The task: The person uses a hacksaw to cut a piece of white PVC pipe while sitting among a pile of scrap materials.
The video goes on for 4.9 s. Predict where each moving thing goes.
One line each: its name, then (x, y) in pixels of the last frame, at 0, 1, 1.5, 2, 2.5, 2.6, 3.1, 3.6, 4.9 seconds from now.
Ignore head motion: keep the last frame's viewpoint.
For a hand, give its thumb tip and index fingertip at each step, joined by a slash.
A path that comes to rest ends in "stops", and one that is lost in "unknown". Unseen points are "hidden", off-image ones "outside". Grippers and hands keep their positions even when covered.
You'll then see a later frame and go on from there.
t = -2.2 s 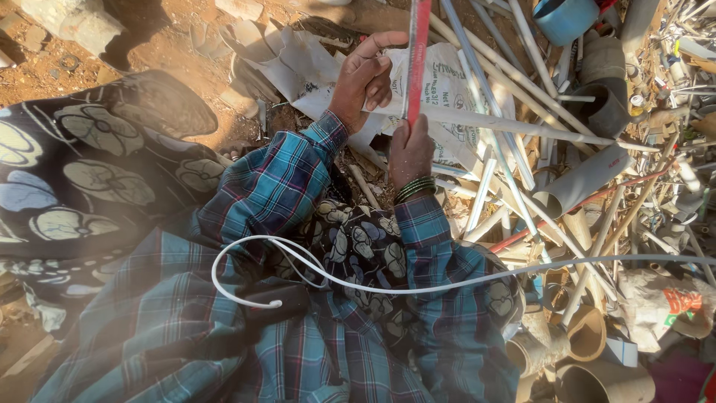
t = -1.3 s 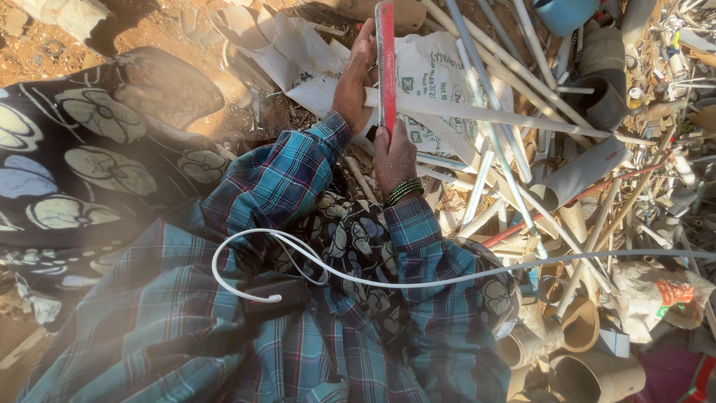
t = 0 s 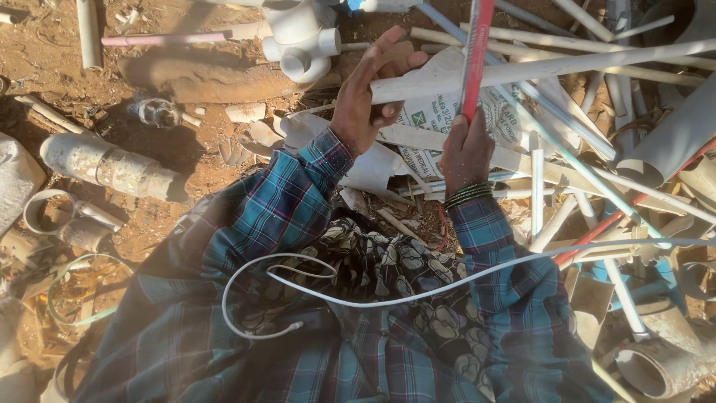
long white PVC pipe: (537, 69) (516, 93) (507, 100) (509, 104) (517, 106) (522, 116) (534, 119) (506, 115) (487, 108)
red hacksaw blade: (475, 58) (416, 88) (470, 95) (472, 94) (389, 106) (432, 102) (495, 104) (496, 100) (488, 99)
left hand: (370, 52)/(397, 33) (366, 85)/(399, 83) (365, 91)/(400, 86) (359, 95)/(402, 91) (385, 87)/(430, 78) (403, 101)/(441, 87) (419, 137)/(461, 110) (394, 118)/(407, 97) (370, 103)/(383, 85)
right hand: (457, 116)/(452, 119) (429, 152)/(435, 149) (453, 145)/(454, 147) (444, 139)/(440, 141) (400, 174)/(404, 168) (423, 164)/(423, 163) (474, 140)/(472, 141) (467, 133)/(464, 138) (465, 135)/(465, 137)

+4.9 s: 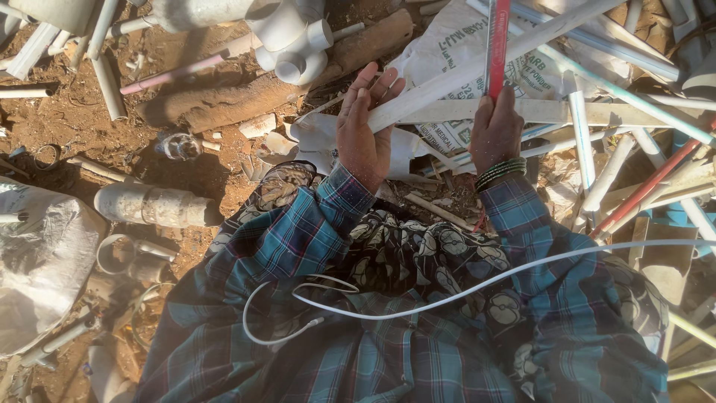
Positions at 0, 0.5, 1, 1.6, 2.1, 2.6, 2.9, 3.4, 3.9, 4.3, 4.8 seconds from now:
long white PVC pipe: (494, 59) (500, 56) (497, 53) (490, 54) (517, 53) (507, 63) (512, 55) (499, 63) (507, 57) (508, 55) (513, 59)
red hacksaw blade: (497, 47) (452, 53) (370, 77) (355, 85) (382, 72) (453, 55) (371, 69) (446, 61) (503, 57) (507, 49) (429, 64)
left hand: (362, 90)/(373, 65) (351, 83)/(393, 58) (344, 79)/(388, 48) (343, 79)/(374, 42) (354, 83)/(407, 53) (349, 89)/(404, 56) (347, 90)/(401, 54) (344, 83)/(399, 47) (347, 79)/(396, 40) (346, 79)/(392, 39) (345, 86)/(389, 35)
right hand: (478, 95)/(479, 97) (443, 117)/(448, 119) (418, 150)/(427, 146) (399, 154)/(410, 147) (414, 155)/(426, 148) (454, 106)/(460, 108) (411, 149)/(423, 141) (441, 117)/(447, 114) (477, 111)/(477, 107) (483, 99)/(484, 102) (430, 136)/(438, 137)

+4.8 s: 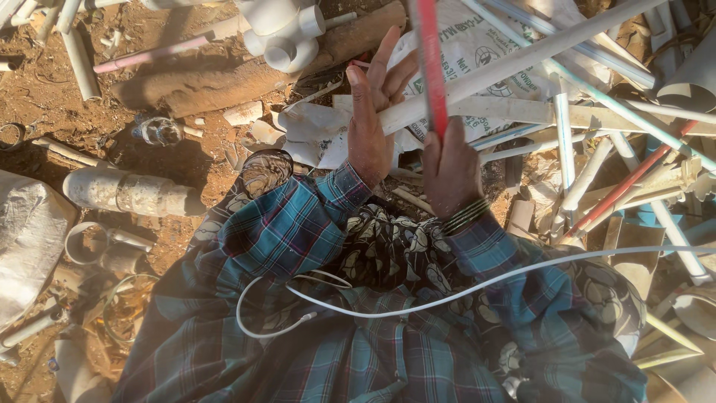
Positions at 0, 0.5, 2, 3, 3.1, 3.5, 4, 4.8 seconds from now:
long white PVC pipe: (518, 62) (514, 54) (506, 67) (524, 72) (518, 73) (515, 75) (513, 78) (524, 73)
red hacksaw blade: (431, 63) (381, 70) (506, 60) (410, 69) (412, 66) (391, 73) (429, 62) (490, 60)
left hand: (348, 79)/(394, 30) (342, 74)/(391, 39) (346, 72)/(402, 43) (360, 90)/(378, 34) (355, 90)/(374, 33) (354, 95)/(371, 35) (349, 91)/(369, 39) (352, 77)/(401, 40)
right hand: (429, 135)/(436, 136) (411, 146)/(421, 144) (477, 107)/(479, 109) (444, 137)/(453, 138) (444, 138)/(455, 138) (435, 141)/(447, 144) (447, 128)/(455, 135) (480, 108)/(475, 116)

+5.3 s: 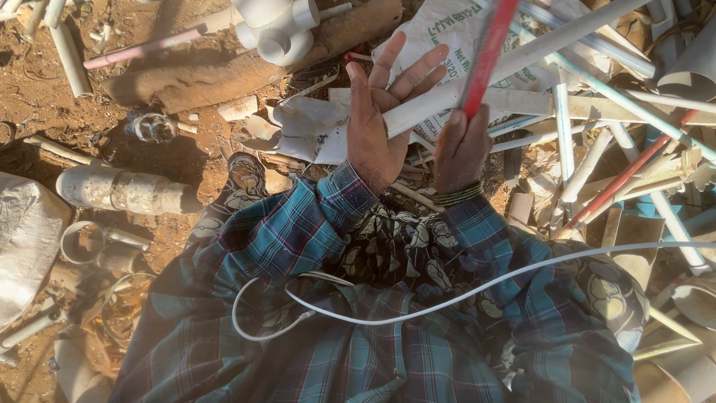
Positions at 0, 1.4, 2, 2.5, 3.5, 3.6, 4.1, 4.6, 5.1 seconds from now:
long white PVC pipe: (515, 62) (521, 69) (510, 69) (506, 65) (577, 47) (586, 42) (585, 10) (564, 13) (529, 23)
red hacksaw blade: (489, 56) (389, 64) (506, 43) (538, 34) (556, 7) (572, 5) outside outside outside
left hand: (350, 71)/(402, 34) (344, 89)/(382, 41) (333, 74)/(386, 33) (340, 71)/(382, 36) (433, 137)/(458, 79) (426, 132)/(443, 96) (376, 94)/(398, 87) (366, 87)/(392, 80) (358, 83)/(390, 76)
right hand: (456, 111)/(451, 115) (435, 131)/(448, 132) (500, 78)/(514, 80) (515, 74)/(521, 83) (543, 61)/(552, 69) (545, 61)/(555, 64) (533, 64)/(537, 66) (528, 67)/(526, 71) (530, 41)/(532, 48)

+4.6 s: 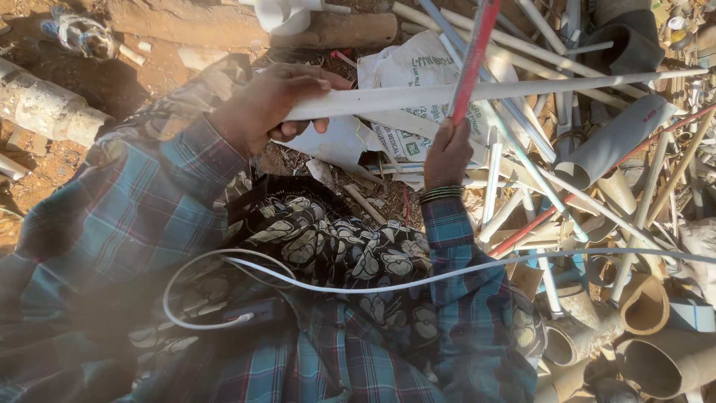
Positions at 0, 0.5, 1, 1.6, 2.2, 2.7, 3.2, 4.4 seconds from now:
long white PVC pipe: (492, 91) (471, 88) (476, 91) (481, 92) (469, 87) (473, 91) (474, 89) (465, 85)
red hacksaw blade: (474, 60) (479, 48) (497, 62) (428, 58) (396, 58) (410, 56) (412, 53) (501, 64)
left hand: (320, 85)/(344, 88) (316, 78)/(345, 84) (323, 84)/(348, 94) (320, 77)/(335, 85) (319, 86)/(324, 83) (336, 116)/(333, 83) (337, 98)/(330, 85) (335, 104)/(318, 89)
right hand: (447, 122)/(444, 125) (455, 102)/(454, 108) (476, 108)/(471, 117) (425, 131)/(428, 131) (411, 128)/(414, 132) (416, 126)/(421, 130) (410, 128)/(415, 128) (472, 108)/(467, 118)

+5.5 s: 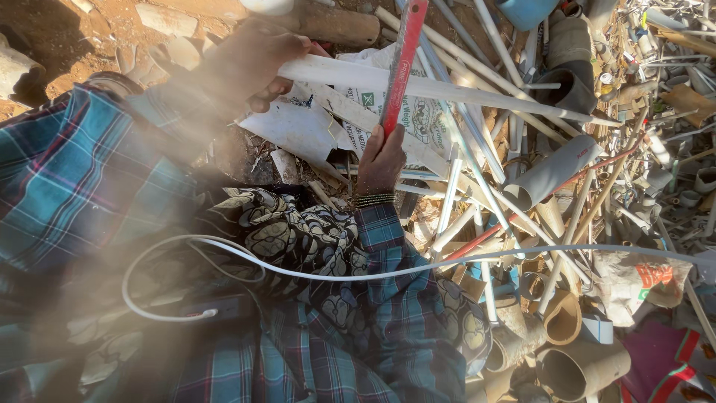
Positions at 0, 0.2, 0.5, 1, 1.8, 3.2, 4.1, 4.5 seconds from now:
long white PVC pipe: (450, 93) (449, 98) (451, 97) (450, 96) (454, 107) (448, 107) (447, 100) (448, 98)
red hacksaw blade: (403, 65) (482, 94) (415, 58) (406, 56) (474, 83) (445, 64) (420, 55) (400, 48)
left hand: (305, 50)/(314, 68) (307, 58)/(318, 71) (308, 54)/(316, 64) (310, 62)/(307, 63) (307, 57)/(297, 103) (270, 15)/(329, 34) (268, 6)/(334, 19) (271, 10)/(335, 18)
right hand: (378, 132)/(385, 131) (448, 124)/(445, 128) (396, 126)/(399, 127) (392, 119)/(400, 117) (439, 120)/(432, 127) (402, 113)/(394, 118) (383, 115)/(378, 112) (365, 118)/(359, 122)

